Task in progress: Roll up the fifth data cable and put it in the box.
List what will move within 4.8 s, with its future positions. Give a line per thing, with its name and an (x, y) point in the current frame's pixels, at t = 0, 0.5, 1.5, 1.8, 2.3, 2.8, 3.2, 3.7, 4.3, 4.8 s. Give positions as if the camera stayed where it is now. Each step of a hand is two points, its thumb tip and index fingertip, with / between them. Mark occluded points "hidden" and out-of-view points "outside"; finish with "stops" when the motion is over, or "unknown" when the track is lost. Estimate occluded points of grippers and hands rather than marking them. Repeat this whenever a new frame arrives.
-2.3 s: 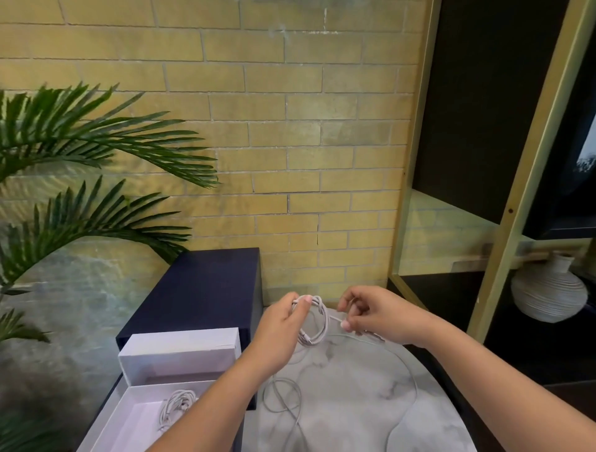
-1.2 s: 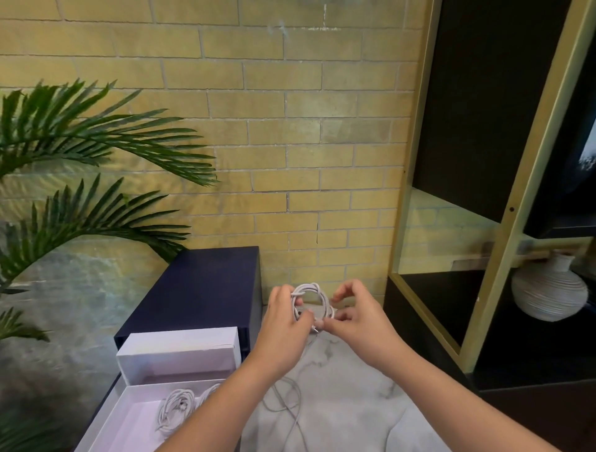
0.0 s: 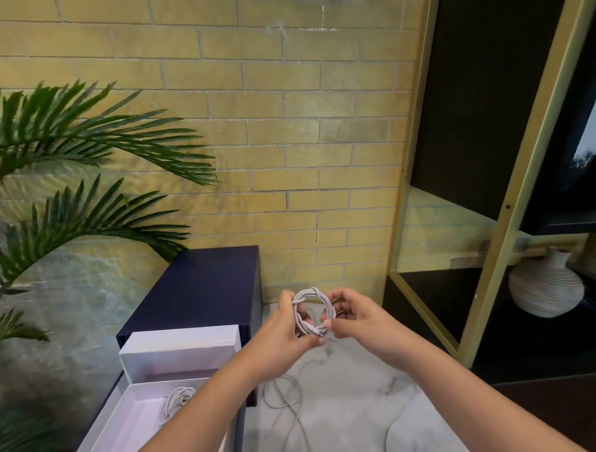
white data cable: (313, 311) (312, 322) (324, 331) (270, 332) (150, 382) (143, 410) stops
left hand: (327, 335)/(305, 309) (321, 348)/(307, 315) (316, 329)/(304, 317) (260, 326)/(256, 318) (141, 367)/(134, 375) (129, 393)/(135, 382) (138, 389)/(135, 379) (141, 393)/(134, 383) (134, 396)/(127, 403) (128, 392)/(124, 402)
right hand: (324, 323)/(318, 303) (324, 332)/(321, 319) (337, 326)/(335, 323) (277, 331)/(282, 329) (211, 411)/(218, 379) (222, 427)/(227, 383) (222, 428)/(225, 385) (221, 428)/(225, 383) (197, 420)/(197, 389) (166, 419)/(165, 407)

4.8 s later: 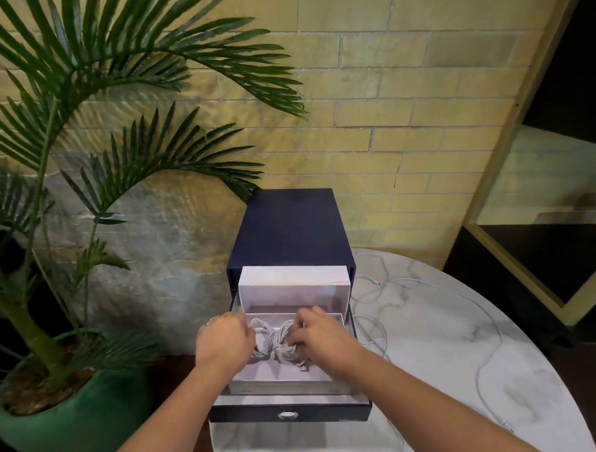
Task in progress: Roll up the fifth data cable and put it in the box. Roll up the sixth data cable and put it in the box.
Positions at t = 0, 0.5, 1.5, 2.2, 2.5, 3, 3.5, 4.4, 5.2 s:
white data cable: hidden hidden hidden hidden hidden (467, 428) (483, 422) (523, 358) (520, 323)
left hand: (249, 320)/(246, 328) (253, 328)/(246, 322) (297, 343)/(284, 326) (296, 327)/(285, 330) (336, 313)/(326, 329) (440, 347)/(445, 353) (421, 412)/(427, 416) (527, 376)/(520, 367) (492, 308)/(508, 317)
right hand: (292, 346)/(285, 336) (306, 343)/(296, 332) (301, 344)/(300, 324) (319, 337)/(316, 329) (368, 328)/(369, 330) (462, 372)/(458, 375) (503, 415)/(492, 420) (499, 312)/(486, 314) (508, 302)/(493, 299)

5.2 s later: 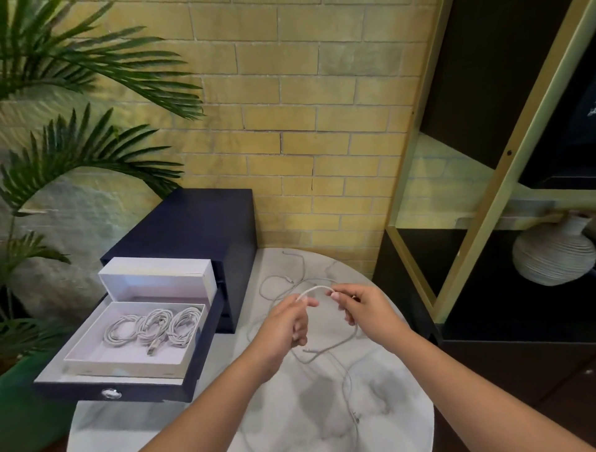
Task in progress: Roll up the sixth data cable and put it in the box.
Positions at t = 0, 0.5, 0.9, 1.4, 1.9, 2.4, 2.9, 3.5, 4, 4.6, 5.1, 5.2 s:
white data cable: (321, 312) (320, 317) (293, 312) (285, 285) (288, 274) (289, 276) (283, 283) (287, 272) (285, 265) (292, 251) (301, 256) (298, 251)
left hand: (303, 299)/(317, 307) (318, 280)/(334, 280) (290, 279)/(294, 288) (271, 277)/(282, 289) (280, 281)/(295, 286) (285, 255)/(307, 256) (280, 270)/(288, 249) (290, 277)/(289, 291) (283, 264)/(287, 279) (282, 245)/(300, 259) (296, 235)/(321, 240) (300, 239)/(316, 227)
right hand: (333, 295)/(324, 292) (322, 314)/(318, 330) (303, 327)/(299, 336) (304, 272)/(307, 281) (315, 248)/(314, 256) (308, 273)/(306, 286) (287, 308)/(293, 322) (305, 252)/(314, 266) (319, 244)/(321, 253) (338, 234)/(329, 234) (322, 250)/(327, 270) (309, 264)/(318, 290)

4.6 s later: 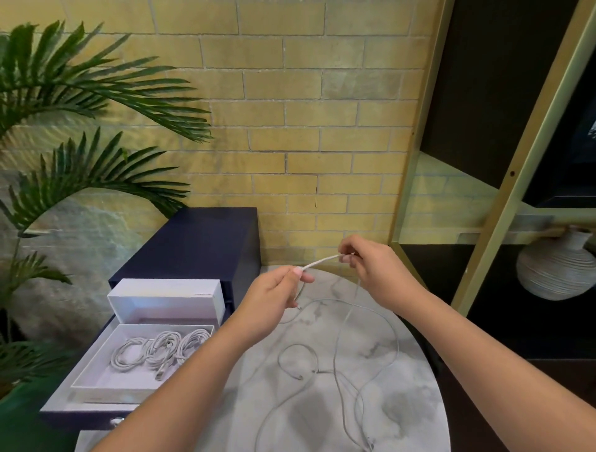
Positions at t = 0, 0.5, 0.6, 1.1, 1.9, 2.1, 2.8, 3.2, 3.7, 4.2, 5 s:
white data cable: (306, 272) (316, 277) (313, 271) (299, 288) (308, 282) (311, 285) (302, 307) (304, 311) (315, 315) (310, 313) (302, 309)
left hand: (295, 266)/(313, 279) (311, 256)/(335, 260) (314, 260)/(330, 247) (299, 289)/(309, 278) (300, 280)/(320, 299) (306, 270)/(331, 279) (302, 305)/(310, 312) (310, 305)/(321, 317) (316, 293)/(317, 318) (307, 286)/(303, 312) (299, 281)/(301, 309)
right hand: (349, 254)/(341, 254) (334, 269)/(340, 290) (322, 284)/(331, 310) (313, 307)/(316, 318) (336, 255)/(335, 263) (326, 275)/(325, 293) (320, 305)/(320, 316) (323, 303)/(321, 305) (323, 285)/(319, 285) (312, 316)/(304, 307) (304, 310)/(309, 291)

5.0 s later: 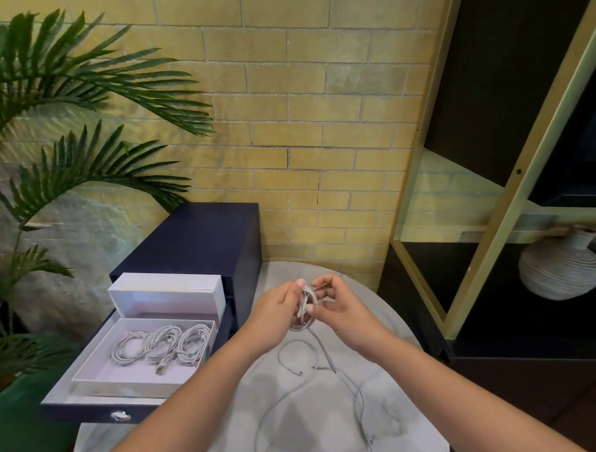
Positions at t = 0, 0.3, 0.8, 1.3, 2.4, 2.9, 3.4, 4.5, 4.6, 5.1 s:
white data cable: (304, 306) (302, 304) (302, 307) (298, 302) (300, 307) (300, 314) (303, 312) (310, 315) (311, 319) (315, 318)
left hand: (301, 278)/(302, 305) (295, 274)/(298, 302) (293, 281)/(294, 305) (288, 275)/(291, 300) (303, 284)/(301, 299) (309, 299)/(303, 306) (302, 282)/(302, 306) (316, 293)/(304, 304) (315, 295)/(314, 289) (307, 292)/(305, 297)
right hand: (306, 306)/(311, 288) (302, 306)/(306, 301) (309, 297)/(305, 308) (301, 310)/(301, 317) (312, 307)/(310, 317) (321, 294)/(315, 293) (325, 291)/(322, 286) (317, 311)/(309, 302) (318, 313)/(313, 292) (321, 309)/(323, 275)

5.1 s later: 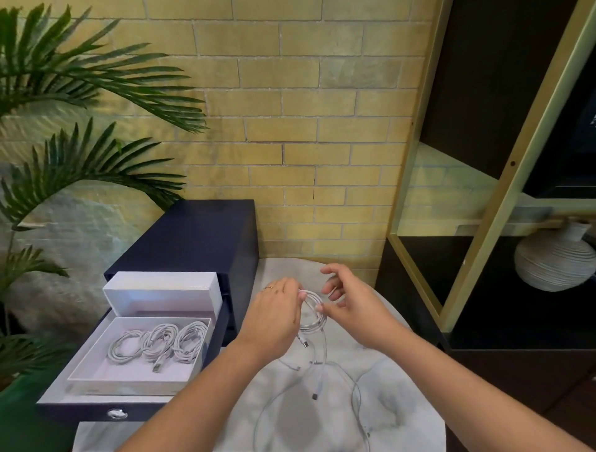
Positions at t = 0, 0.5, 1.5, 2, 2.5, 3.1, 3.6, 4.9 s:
white data cable: (310, 313) (311, 313) (311, 311) (318, 317) (322, 300) (318, 299) (322, 300) (264, 308)
left hand: (302, 287)/(300, 293) (301, 284)/(304, 305) (303, 288)/(301, 291) (309, 292)/(302, 306) (307, 276)/(308, 298) (302, 281)/(306, 294) (307, 283)/(312, 291) (255, 292)/(261, 303)
right hand: (316, 304)/(318, 270) (314, 306)/(307, 273) (317, 304)/(316, 288) (346, 307)/(328, 298) (332, 303)/(331, 302) (320, 295)/(322, 284) (329, 294)/(324, 284) (272, 305)/(268, 293)

